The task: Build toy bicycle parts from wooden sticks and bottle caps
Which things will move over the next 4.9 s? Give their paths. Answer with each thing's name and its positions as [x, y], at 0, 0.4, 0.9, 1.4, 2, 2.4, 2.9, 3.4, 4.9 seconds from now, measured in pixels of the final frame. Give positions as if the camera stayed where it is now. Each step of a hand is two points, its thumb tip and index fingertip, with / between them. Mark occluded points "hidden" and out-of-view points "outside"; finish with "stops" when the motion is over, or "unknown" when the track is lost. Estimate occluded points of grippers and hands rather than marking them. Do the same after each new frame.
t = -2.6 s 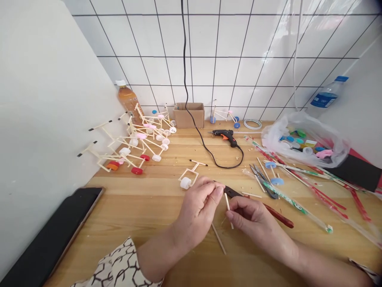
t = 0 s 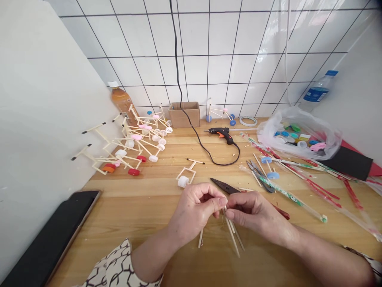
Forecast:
pair of wooden sticks: [231, 230] [231, 234] [229, 221] [231, 223] [231, 210] [239, 182] [245, 185] [246, 186] [243, 188]
left hand: [227, 200]/[226, 206] [232, 203]/[230, 204] [233, 201]/[231, 203] [231, 206]/[231, 208] [224, 210]/[229, 220] [219, 189]/[218, 196] [231, 196]/[227, 204] [235, 200]/[237, 201] [235, 206]/[230, 215]
right hand: [224, 215]/[220, 221] [222, 216]/[228, 228] [222, 212]/[231, 222] [225, 212]/[237, 230] [242, 212]/[244, 225] [236, 208]/[231, 211] [234, 189]/[229, 193] [240, 186]/[238, 192] [238, 187]/[238, 195]

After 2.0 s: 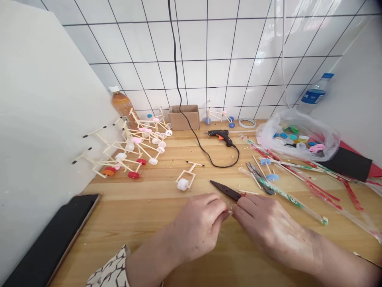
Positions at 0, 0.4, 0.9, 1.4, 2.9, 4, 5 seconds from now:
pair of wooden sticks: [230, 212] [238, 184] [244, 188] [244, 188] [242, 191] [244, 208] [237, 212]
left hand: [223, 212]/[228, 223] [219, 191]/[217, 199] [230, 199]/[227, 206] [234, 202]/[236, 203] [235, 208]/[229, 217] [237, 212]/[238, 205] [230, 209]/[237, 207]
right hand: [241, 215]/[244, 228] [235, 210]/[230, 214] [233, 191]/[229, 195] [239, 188]/[237, 195] [237, 190]/[237, 198] [236, 212]/[233, 221] [232, 213]/[233, 227]

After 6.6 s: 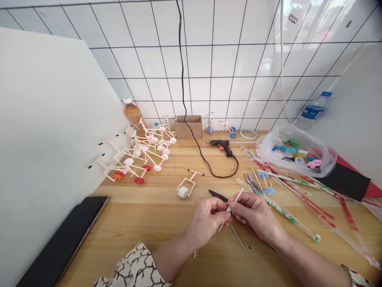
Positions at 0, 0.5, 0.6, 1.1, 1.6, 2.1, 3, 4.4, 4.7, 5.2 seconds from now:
pair of wooden sticks: [230, 209] [230, 212] [230, 212] [230, 215] [218, 198] [209, 189] [207, 188] [216, 197] stops
red-handled pliers: [237, 211] [237, 211] [237, 211] [237, 211] [239, 211] [241, 212] [239, 201] [239, 206] stops
left hand: [232, 213]/[233, 213] [233, 210]/[231, 219] [234, 211]/[230, 219] [235, 213]/[231, 219] [223, 198]/[220, 205] [213, 189]/[212, 195] [210, 188]/[209, 194] [217, 200]/[215, 207] stops
right hand: [229, 202]/[228, 208] [227, 204]/[227, 212] [227, 205]/[228, 212] [227, 208]/[229, 216] [239, 211]/[243, 213] [249, 223]/[246, 227] [247, 225]/[237, 213] [245, 229]/[236, 219] [243, 229]/[238, 223] [239, 228]/[241, 230]

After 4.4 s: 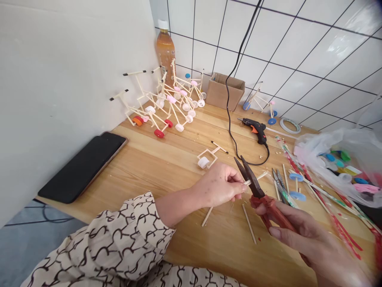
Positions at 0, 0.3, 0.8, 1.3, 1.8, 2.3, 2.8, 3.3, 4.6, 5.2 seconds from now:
right hand: [269, 228]/[257, 212] [266, 227]/[257, 216] [265, 225]/[263, 226] [266, 224]/[259, 218] [265, 224]/[260, 221] [266, 225]/[256, 214] [267, 224]/[254, 208] [269, 225]/[257, 210] [266, 224]/[257, 216] [261, 221]/[260, 224]

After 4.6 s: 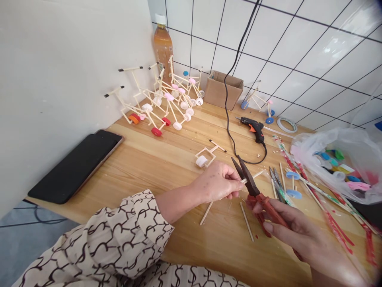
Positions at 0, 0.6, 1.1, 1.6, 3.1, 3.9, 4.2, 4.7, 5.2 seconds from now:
pair of wooden sticks: [243, 182] [242, 182] [243, 192] [244, 193] [246, 195] [249, 199] [249, 198] [243, 195] [257, 187]
red-handled pliers: [257, 198] [257, 199] [260, 209] [259, 208] [266, 190] stops
left hand: [243, 186]/[240, 191] [243, 186]/[240, 191] [243, 197]/[240, 200] [248, 196]/[243, 201] [252, 196]/[253, 196] [249, 196]/[250, 202] [247, 196]/[249, 202] [249, 176]/[245, 180] [257, 192]/[247, 201]
right hand: [264, 222]/[255, 214] [259, 219]/[257, 221] [274, 245]/[267, 237] [270, 232]/[264, 228] [240, 196]/[238, 205] [242, 199]/[237, 205] [245, 199]/[239, 205] [238, 197]/[238, 204] [253, 187]/[253, 192]

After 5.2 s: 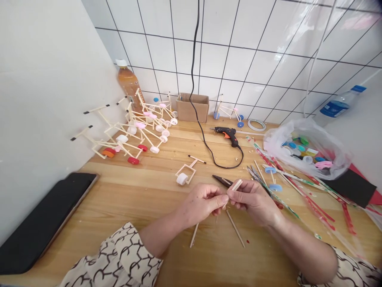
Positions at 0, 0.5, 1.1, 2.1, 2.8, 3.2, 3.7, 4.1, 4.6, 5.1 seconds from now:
pair of wooden sticks: [233, 191] [229, 195] [228, 198] [230, 190] [239, 204] [244, 208] [233, 200] [230, 200] [232, 203] [231, 205]
short wooden stick: [236, 228] [236, 228] [236, 228] [236, 228] [236, 228] [235, 234] [226, 197] [226, 199] [228, 202] [227, 203]
left hand: [232, 197]/[227, 208] [224, 203]/[225, 207] [219, 192]/[224, 194] [224, 201]/[222, 206] [224, 213]/[228, 217] [222, 223]/[225, 228] [226, 203]/[227, 206] [223, 205]/[227, 210] [222, 208]/[223, 214] [222, 208]/[221, 214]
right hand: [227, 193]/[231, 197] [224, 197]/[227, 202] [222, 200]/[225, 207] [228, 190]/[232, 197] [235, 199]/[244, 207] [242, 202]/[247, 210] [232, 196]/[236, 205] [228, 203]/[231, 211] [229, 206]/[230, 212] [230, 207]/[230, 216]

